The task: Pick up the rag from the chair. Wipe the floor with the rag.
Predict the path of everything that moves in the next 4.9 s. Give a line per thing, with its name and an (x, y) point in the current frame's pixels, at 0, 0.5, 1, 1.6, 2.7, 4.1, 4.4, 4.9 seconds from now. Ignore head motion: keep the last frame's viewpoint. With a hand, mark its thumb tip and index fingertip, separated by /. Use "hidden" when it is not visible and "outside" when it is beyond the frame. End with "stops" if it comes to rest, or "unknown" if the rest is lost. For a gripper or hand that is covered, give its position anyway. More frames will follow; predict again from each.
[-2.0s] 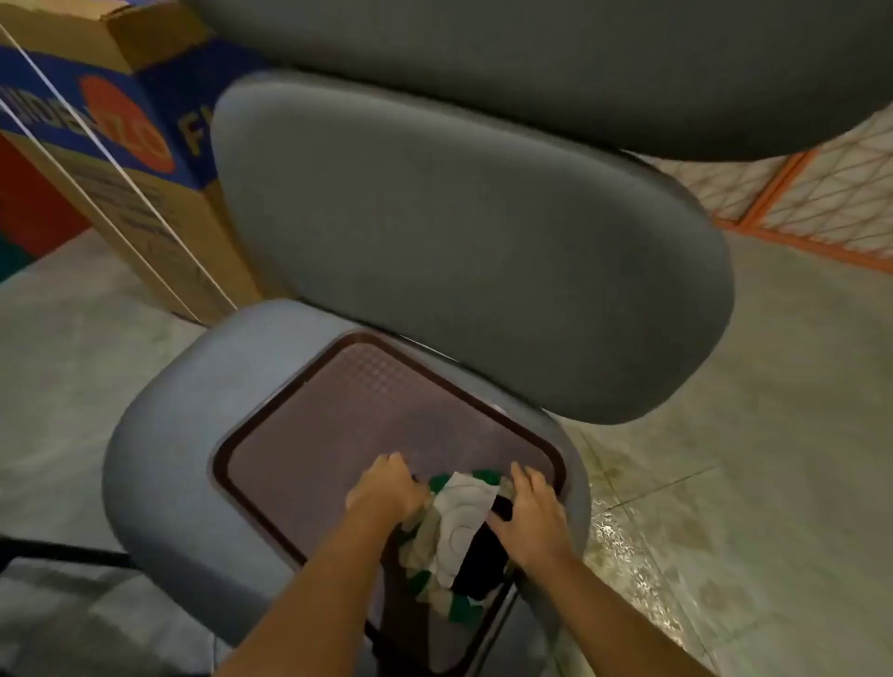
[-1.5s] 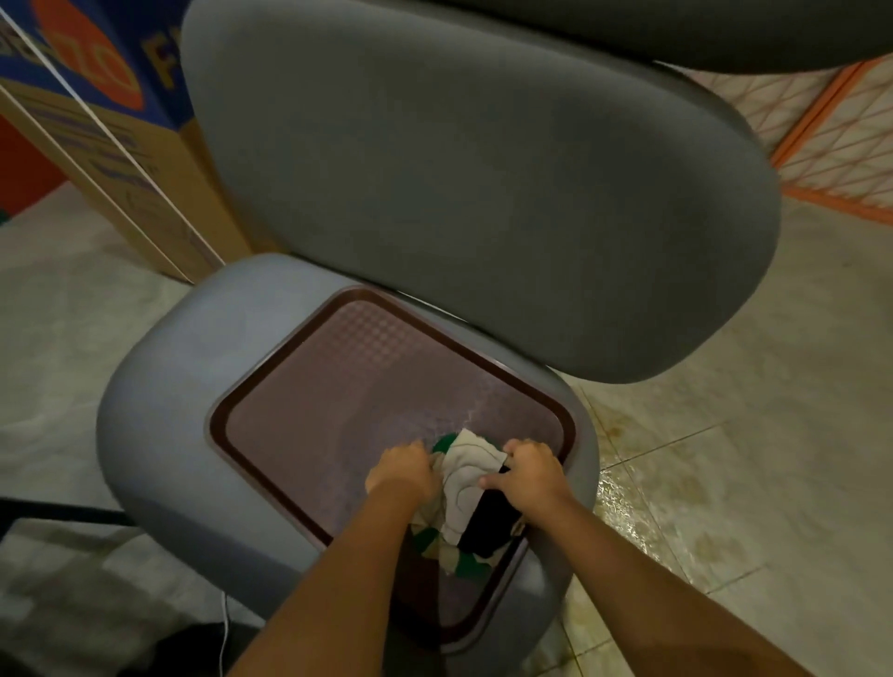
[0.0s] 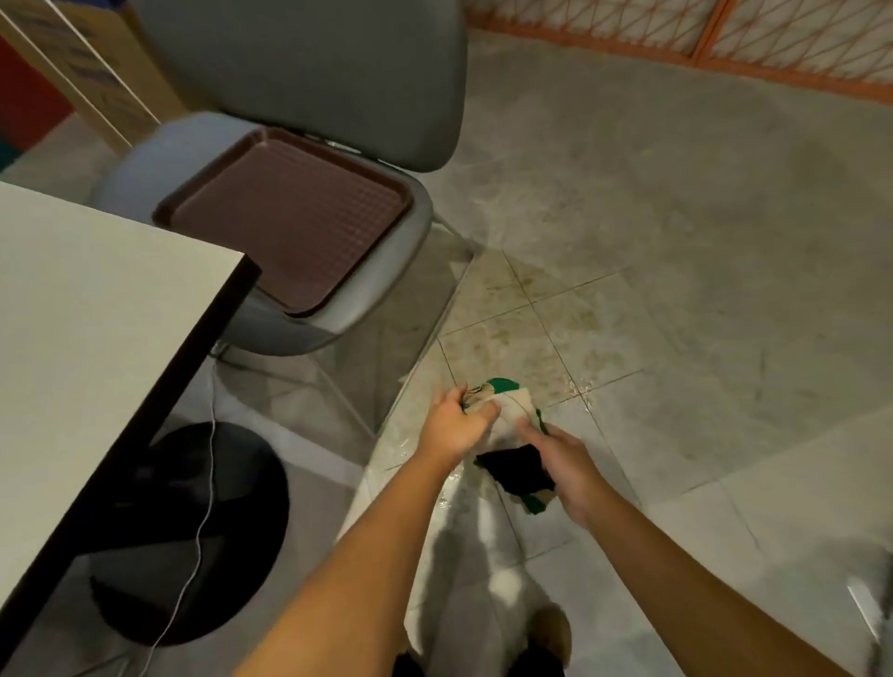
green, white and black patchwork rag: (511, 441) (472, 478) (463, 463) (439, 481) (450, 511) (440, 507) (420, 492) (407, 488)
left hand: (496, 398)/(463, 378) (472, 446)/(464, 442) (466, 451)/(464, 457) (449, 476)/(438, 474) (392, 522)/(363, 493) (391, 519)/(362, 487) (387, 510)/(361, 474) (387, 510)/(361, 473)
right hand: (514, 418)/(512, 423) (484, 453)/(478, 457) (459, 442)/(468, 435) (443, 450)/(446, 442) (443, 520)/(432, 504) (427, 510)/(427, 494) (402, 495)/(406, 481) (394, 499)/(386, 478)

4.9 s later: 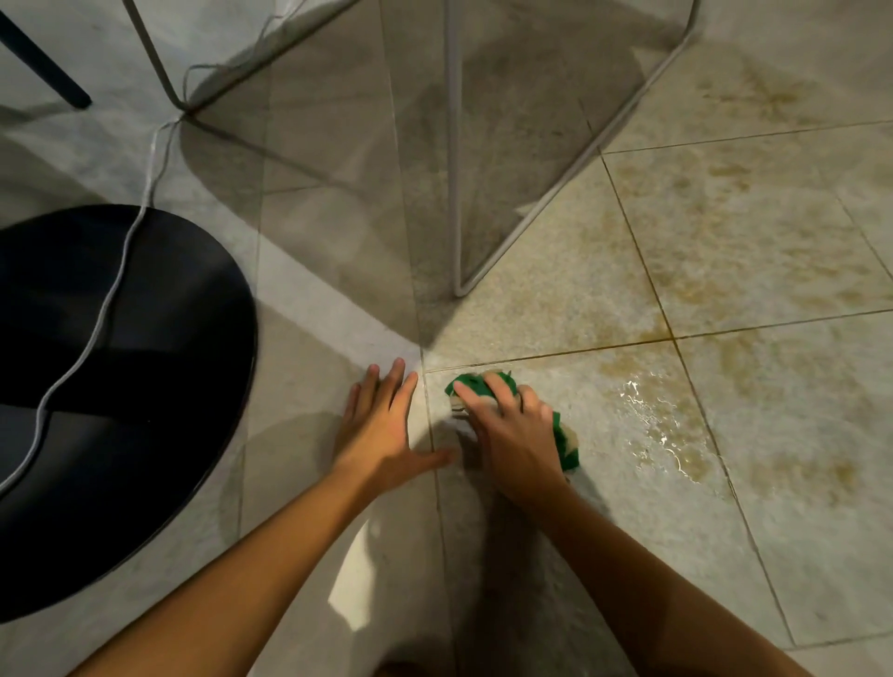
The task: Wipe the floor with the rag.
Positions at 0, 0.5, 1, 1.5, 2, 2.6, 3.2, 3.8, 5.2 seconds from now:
green, white and black patchwork rag: (505, 412) (507, 405) (527, 401) (551, 389) (549, 365) (546, 345) (562, 373) (582, 381) (583, 438)
left hand: (455, 446)/(411, 358) (457, 445)/(412, 359) (472, 425)/(423, 329) (473, 427)/(430, 326) (472, 431)/(429, 330) (472, 429)/(428, 331) (469, 421)/(432, 330) (506, 444)/(469, 342) (527, 472)/(481, 345)
right hand: (472, 428)/(463, 380) (473, 428)/(463, 384) (483, 401)/(479, 364) (520, 381)/(517, 350) (525, 364)/(521, 340) (522, 330)/(523, 305) (538, 367)/(534, 347) (560, 373)/(555, 362) (552, 442)/(549, 411)

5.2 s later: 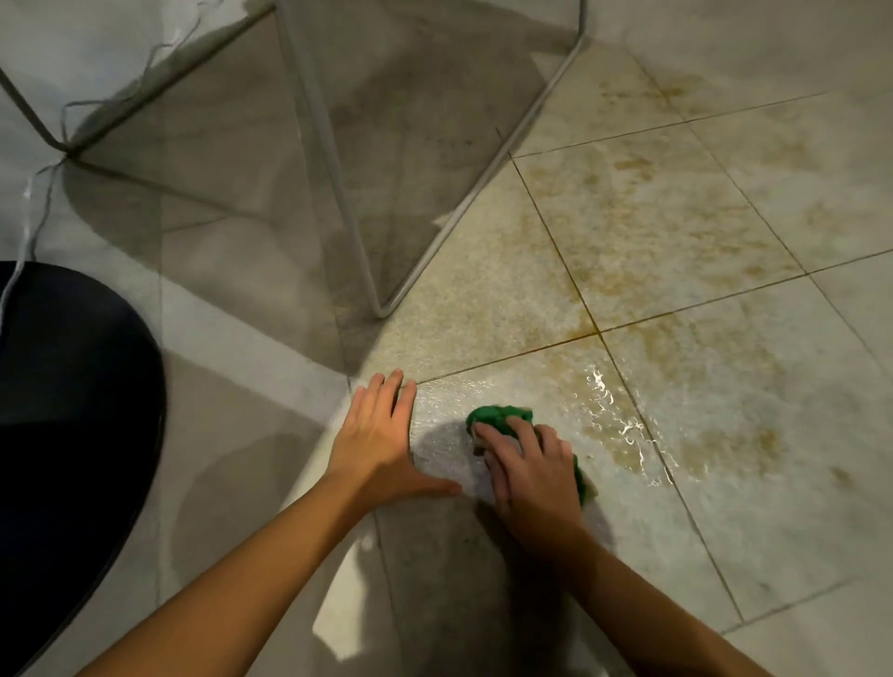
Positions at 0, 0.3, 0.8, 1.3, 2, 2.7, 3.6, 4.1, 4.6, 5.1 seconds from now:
green, white and black patchwork rag: (520, 447) (563, 424) (579, 422) (550, 456) (597, 459) (627, 464) (723, 518) (686, 501) (680, 485) (744, 503)
left hand: (464, 494)/(410, 366) (501, 500)/(444, 397) (513, 503)/(446, 425) (512, 503)/(447, 425) (554, 482)/(502, 373) (556, 483)/(502, 375) (559, 486)/(505, 374) (565, 474)/(499, 372) stops
right hand: (490, 456)/(485, 424) (535, 424)/(531, 399) (553, 420)/(545, 397) (521, 456)/(518, 432) (566, 460)/(565, 433) (598, 449)/(602, 421) (699, 496)/(712, 469) (655, 494)/(658, 463) (652, 465)/(655, 440) (721, 472)/(740, 460)

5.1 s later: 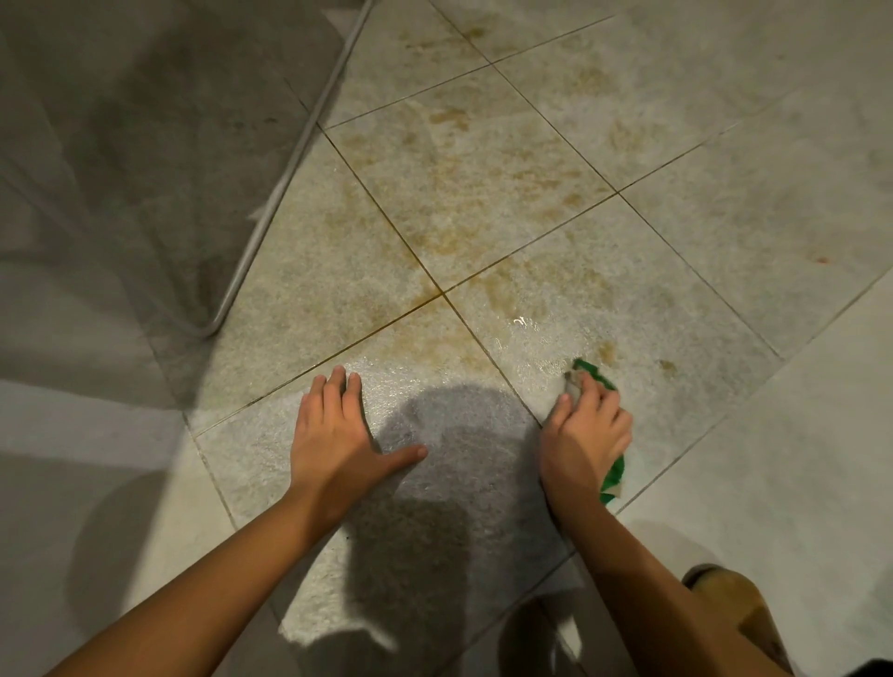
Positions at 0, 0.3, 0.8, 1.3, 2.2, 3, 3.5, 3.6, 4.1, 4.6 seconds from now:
green, white and black patchwork rag: (594, 415) (617, 414) (584, 394) (541, 393) (523, 383) (469, 380) (433, 361) (402, 377) (393, 358) (342, 374)
left hand: (429, 444)/(348, 362) (429, 444)/(348, 362) (435, 451)/(348, 367) (430, 444)/(349, 361) (381, 435)/(298, 369) (322, 424)/(235, 363) (319, 427)/(235, 363) (317, 429)/(236, 366) (288, 439)/(227, 367) (287, 457)/(216, 377)
right hand: (571, 394)/(587, 378) (592, 404)/(601, 380) (557, 392)/(561, 364) (514, 385)/(516, 360) (499, 381)/(501, 357) (438, 377)/(441, 351) (403, 357)/(404, 333) (370, 378)/(365, 357) (368, 362)/(366, 340) (315, 381)/(309, 360)

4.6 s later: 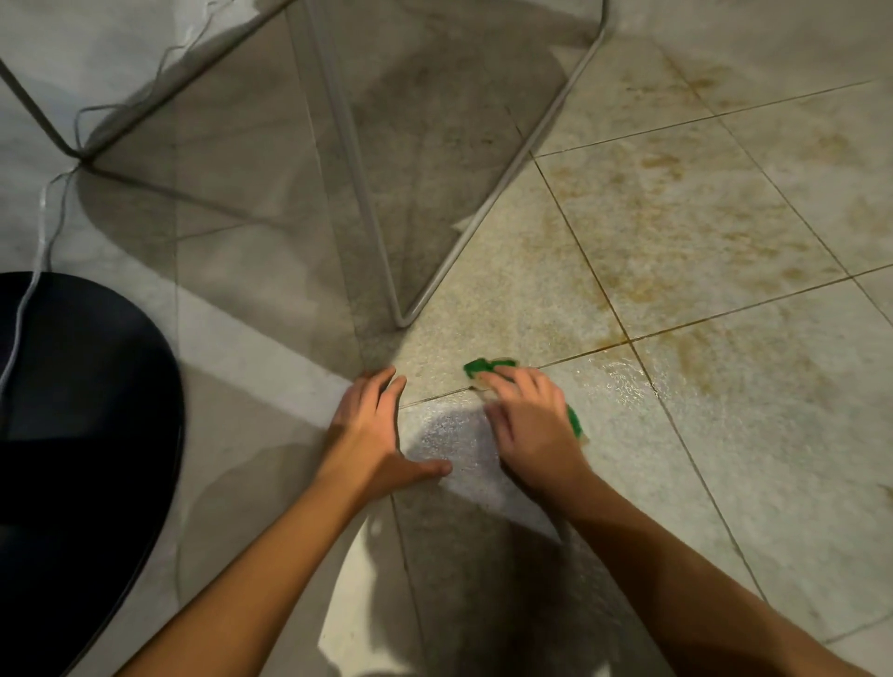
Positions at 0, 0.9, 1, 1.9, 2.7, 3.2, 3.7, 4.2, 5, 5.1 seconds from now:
green, white and black patchwork rag: (516, 396) (520, 381) (498, 403) (497, 381) (526, 353) (550, 400) (600, 381) (612, 377) (618, 384) (601, 385)
left hand: (460, 464)/(401, 366) (417, 461)/(369, 391) (417, 461)/(370, 387) (490, 432)/(416, 340) (485, 430)/(420, 338) (501, 425)/(436, 337) (528, 425)/(457, 338) (529, 426)/(457, 340) (533, 426)/(476, 344) (539, 428)/(476, 344)
right hand: (491, 396)/(485, 373) (497, 381)/(493, 363) (473, 406)/(459, 378) (475, 392)/(464, 360) (502, 356)/(498, 340) (525, 428)/(513, 383) (575, 384)/(572, 358) (588, 371)/(583, 354) (592, 383)/(583, 361) (573, 385)/(565, 363)

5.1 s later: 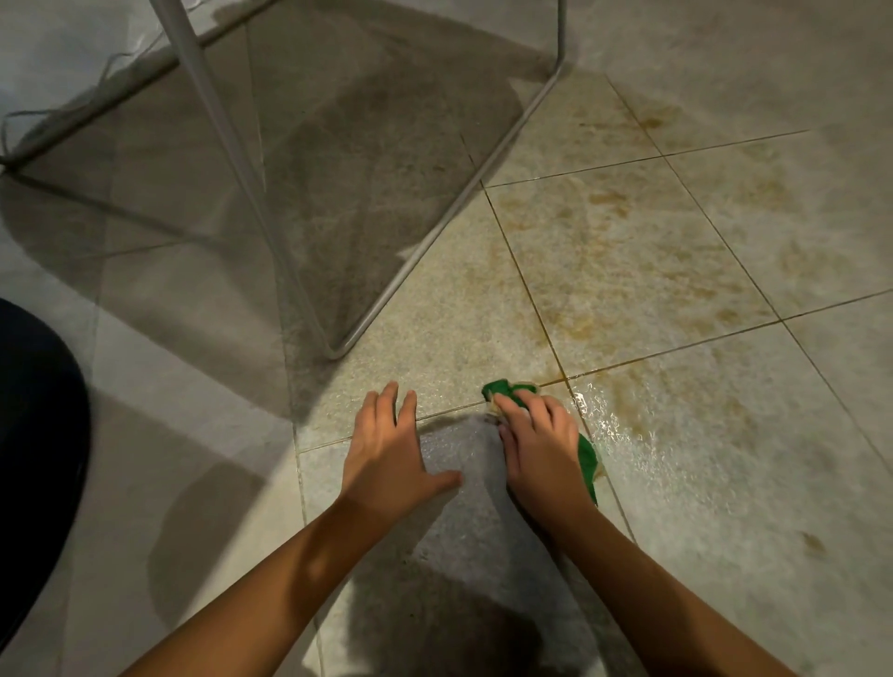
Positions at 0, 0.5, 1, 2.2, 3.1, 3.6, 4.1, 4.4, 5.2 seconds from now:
green, white and black patchwork rag: (534, 424) (564, 426) (577, 413) (623, 442) (633, 469) (719, 508) (723, 533) (713, 505) (743, 515)
left hand: (469, 468)/(411, 378) (473, 472)/(409, 376) (474, 470)/(410, 376) (535, 495)/(476, 377) (543, 507)/(475, 384) (538, 502)/(475, 386) (559, 486)/(481, 383) (553, 489)/(479, 384) (558, 484)/(484, 377)
right hand: (505, 424)/(501, 400) (538, 423)/(532, 398) (551, 407)/(546, 383) (596, 427)/(596, 402) (608, 445)/(611, 425) (699, 477)/(715, 464) (701, 502)/(718, 483) (688, 473)/(706, 456) (717, 485)/(729, 465)

